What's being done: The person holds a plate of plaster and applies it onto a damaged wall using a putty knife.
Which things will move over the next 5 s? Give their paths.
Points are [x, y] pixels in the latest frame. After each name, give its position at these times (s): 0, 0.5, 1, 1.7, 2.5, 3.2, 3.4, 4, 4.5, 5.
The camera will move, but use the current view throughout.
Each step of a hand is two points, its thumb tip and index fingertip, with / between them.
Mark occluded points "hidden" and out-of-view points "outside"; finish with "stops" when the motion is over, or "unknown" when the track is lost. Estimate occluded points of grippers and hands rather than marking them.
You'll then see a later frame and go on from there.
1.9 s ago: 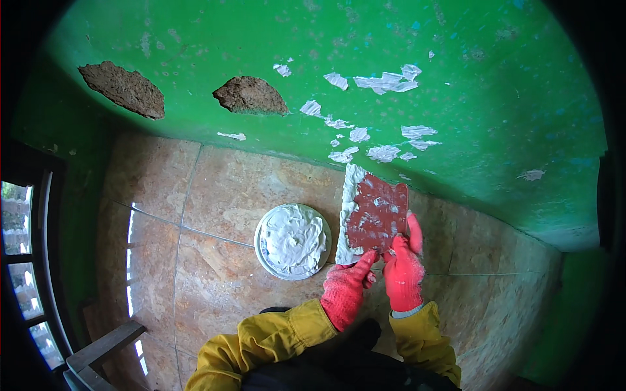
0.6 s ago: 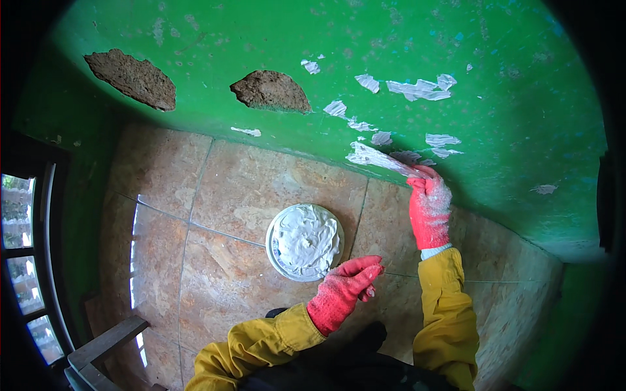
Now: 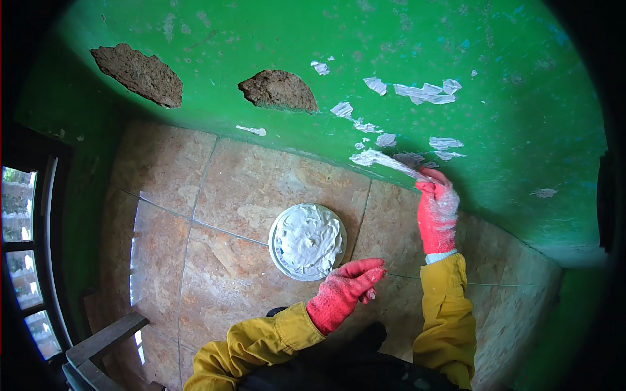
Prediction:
red plastic putty knife: [398, 166] [389, 185] [388, 196] [368, 178] [375, 181] [397, 175] [401, 187] [367, 275] [354, 272] [359, 279]
right hand: [423, 184]/[421, 173] [417, 197]/[414, 187] [414, 215]/[421, 206] [388, 200]/[388, 192] [401, 204]/[398, 194] [419, 185]/[421, 177] [425, 198]/[430, 192] [391, 276]/[395, 271] [380, 278]/[379, 269] [375, 270]/[380, 264]

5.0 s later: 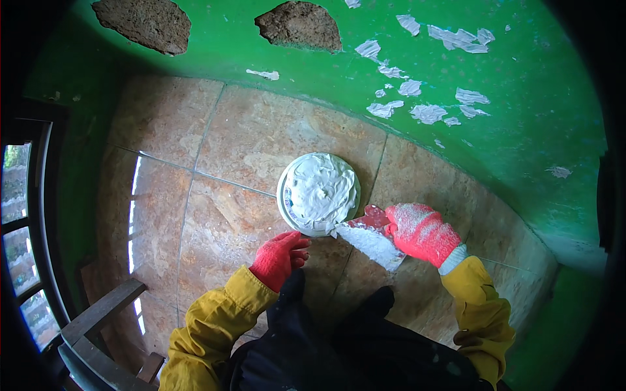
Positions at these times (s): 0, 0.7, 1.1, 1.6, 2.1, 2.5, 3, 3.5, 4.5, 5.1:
red plastic putty knife: [374, 237] [378, 242] [376, 243] [383, 242] [393, 213] [403, 160] [410, 130] [413, 146] [370, 151] [383, 173]
left hand: [298, 234]/[303, 235] [328, 275]/[335, 276] [362, 278]/[366, 276] [371, 264]/[374, 251] [380, 256]/[385, 244] [383, 270]/[390, 262] [381, 266]/[388, 259] [381, 266]/[389, 259] [384, 223]/[385, 217] [367, 225]/[374, 202]
right hand: [391, 228]/[397, 222] [399, 224]/[397, 220] [401, 235]/[398, 230] [397, 245]/[387, 242] [415, 229]/[406, 220] [426, 167]/[422, 167] [444, 138]/[432, 137] [446, 148]/[428, 147] [400, 178]/[389, 169] [420, 221]/[443, 193]

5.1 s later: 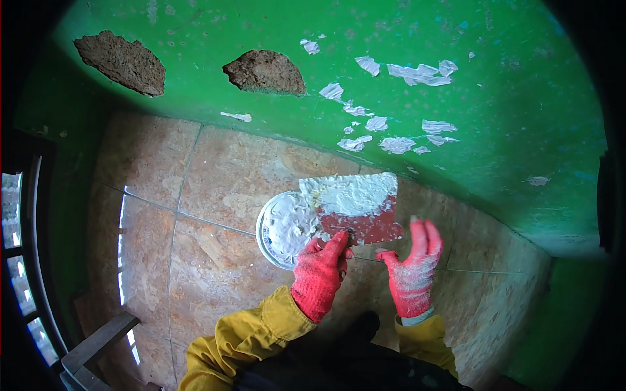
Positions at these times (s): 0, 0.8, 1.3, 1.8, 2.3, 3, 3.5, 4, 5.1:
red plastic putty knife: [354, 208] [388, 160] [396, 156] [387, 160] [394, 161] [391, 163] [387, 159] [388, 163] [394, 165]
left hand: [342, 259]/[347, 237] [375, 261]/[381, 264] [373, 259]/[378, 262] [373, 265]/[379, 265] [373, 266]/[380, 266] stops
right hand: [394, 250]/[414, 222] [419, 174]/[415, 161] [428, 172]/[423, 158] [419, 175]/[415, 163] [426, 174]/[423, 163] [425, 174]/[422, 163] [419, 173]/[416, 161] [422, 175]/[419, 163] [428, 183]/[425, 171]

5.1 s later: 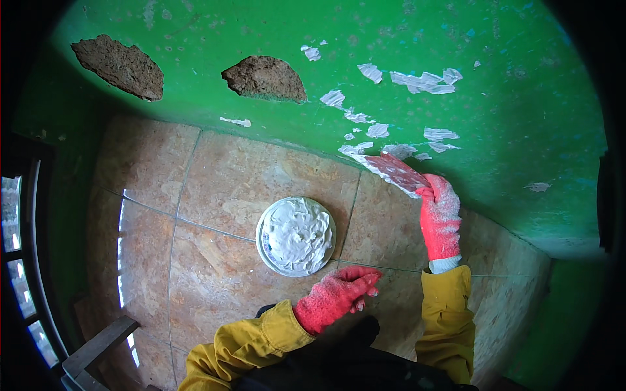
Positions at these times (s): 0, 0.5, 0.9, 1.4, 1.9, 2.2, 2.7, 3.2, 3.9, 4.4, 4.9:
red plastic putty knife: [393, 172] [403, 170] [397, 164] [384, 162] [382, 164] [383, 166] [392, 171] [390, 168] [379, 167] [396, 176] [396, 163]
right hand: [427, 190]/[424, 178] [437, 191]/[437, 175] [433, 182]/[430, 168] [419, 177]/[416, 164] [416, 182]/[412, 168] [418, 184]/[414, 170] [427, 188]/[422, 175] [425, 181]/[420, 170] [411, 179]/[410, 168] [429, 195]/[426, 181] [427, 181]/[424, 168]

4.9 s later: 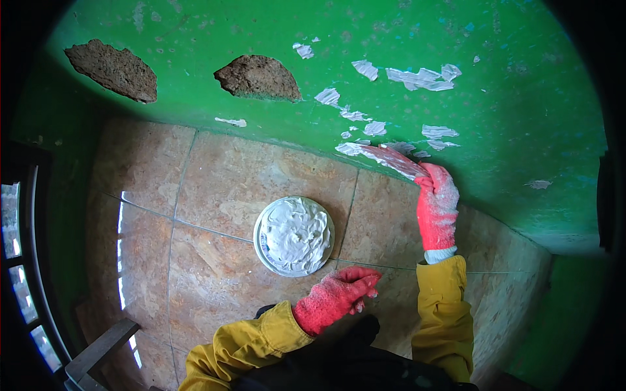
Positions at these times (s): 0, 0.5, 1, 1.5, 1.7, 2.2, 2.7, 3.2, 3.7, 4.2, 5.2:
red plastic putty knife: [394, 161] [379, 164] [389, 180] [379, 163] [397, 165] [376, 170] [410, 178] [380, 162] [395, 178] [405, 169] [420, 167]
left hand: [372, 280]/[377, 277] [372, 282]/[378, 279] [373, 283]/[378, 281] [374, 284]/[378, 281] [372, 283]/[377, 280] [373, 287]/[378, 283] [378, 288]/[382, 284] [378, 291]/[382, 287] [381, 292]/[384, 289] [379, 292]/[381, 289] [375, 294]/[378, 290]
right hand: [426, 179]/[423, 166] [411, 181]/[408, 169] [426, 198]/[422, 182] [414, 179]/[411, 166] [428, 183]/[426, 171] [409, 183]/[408, 171] [438, 196]/[439, 184] [409, 177]/[413, 166] [428, 194]/[427, 181] [438, 192]/[437, 177] [451, 196]/[454, 183]

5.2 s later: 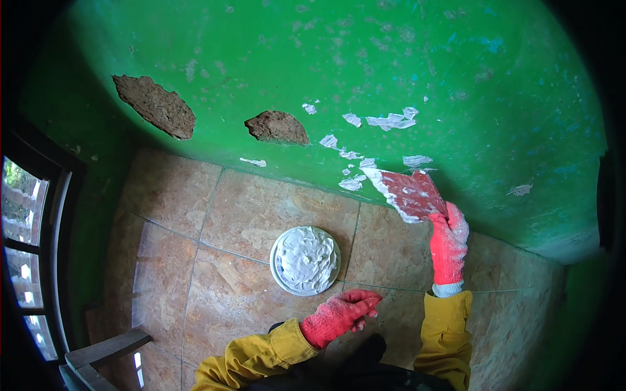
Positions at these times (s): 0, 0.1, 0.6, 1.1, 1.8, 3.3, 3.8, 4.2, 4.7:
red plastic putty knife: [408, 194] [402, 196] [365, 235] [331, 256] [322, 260] [526, 309] [532, 296] [528, 270] [529, 265]
round plate of white plaster: [305, 261] [305, 261] [305, 261] [305, 261] [302, 264] [507, 287] [496, 273] [488, 266] [482, 254]
left hand: [374, 300]/[379, 300] [368, 296]/[374, 296] [245, 252]/[254, 260] [258, 249]/[270, 260] [269, 259]/[276, 257] [494, 272]/[493, 270] [482, 256]/[480, 255] [473, 248]/[468, 247] [463, 240]/[457, 234]
right hand: [436, 214]/[438, 203] [429, 216]/[430, 204] [396, 249]/[390, 240] [360, 260]/[353, 258] [352, 262]/[344, 260] [523, 329]/[523, 321] [531, 316]/[530, 310] [520, 288]/[520, 287] [521, 280]/[520, 278]

